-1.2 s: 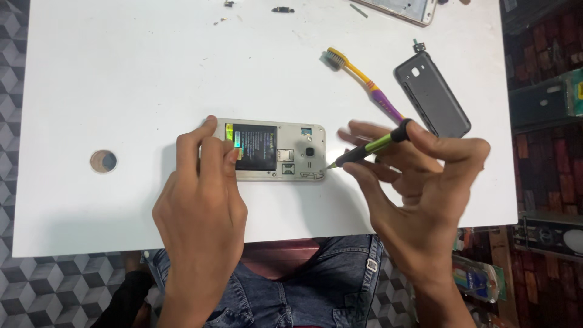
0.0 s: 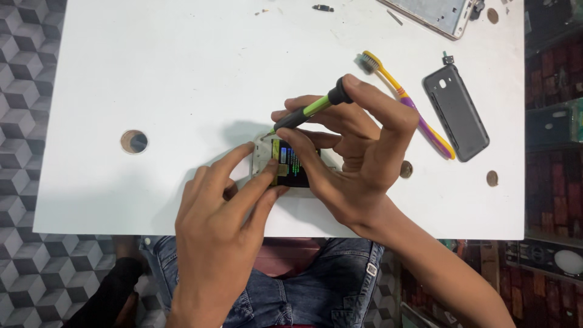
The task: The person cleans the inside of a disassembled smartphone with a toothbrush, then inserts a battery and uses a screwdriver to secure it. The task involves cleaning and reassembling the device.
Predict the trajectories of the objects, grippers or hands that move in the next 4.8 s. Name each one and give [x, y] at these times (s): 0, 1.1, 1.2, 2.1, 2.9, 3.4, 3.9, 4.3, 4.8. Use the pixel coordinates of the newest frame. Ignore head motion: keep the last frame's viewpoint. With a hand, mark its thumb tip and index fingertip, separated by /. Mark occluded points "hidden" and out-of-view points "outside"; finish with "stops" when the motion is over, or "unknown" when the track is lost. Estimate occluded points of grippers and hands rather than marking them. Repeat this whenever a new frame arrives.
green and black screwdriver: [310, 110] [315, 107] [313, 106] [257, 115] [265, 95] [253, 95] [273, 96] [260, 101] [260, 102]
opened white smartphone with battery: [299, 165] [300, 163] [299, 163] [306, 159] [297, 165] [300, 154] [293, 162] [287, 163] [294, 160]
left hand: [279, 194]/[272, 166] [278, 192]/[272, 165] [278, 192]/[272, 165] [277, 188]/[273, 161] [270, 188]/[266, 161] [272, 187]/[266, 166] [269, 186]/[257, 158] [271, 189]/[251, 167] [274, 186]/[240, 165]
right hand: [283, 127]/[338, 85] [289, 122]/[353, 64] [285, 121]/[346, 63] [256, 126]/[267, 87] [258, 120]/[283, 75] [237, 121]/[270, 75] [262, 122]/[298, 80] [254, 126]/[278, 84] [255, 122]/[275, 90]

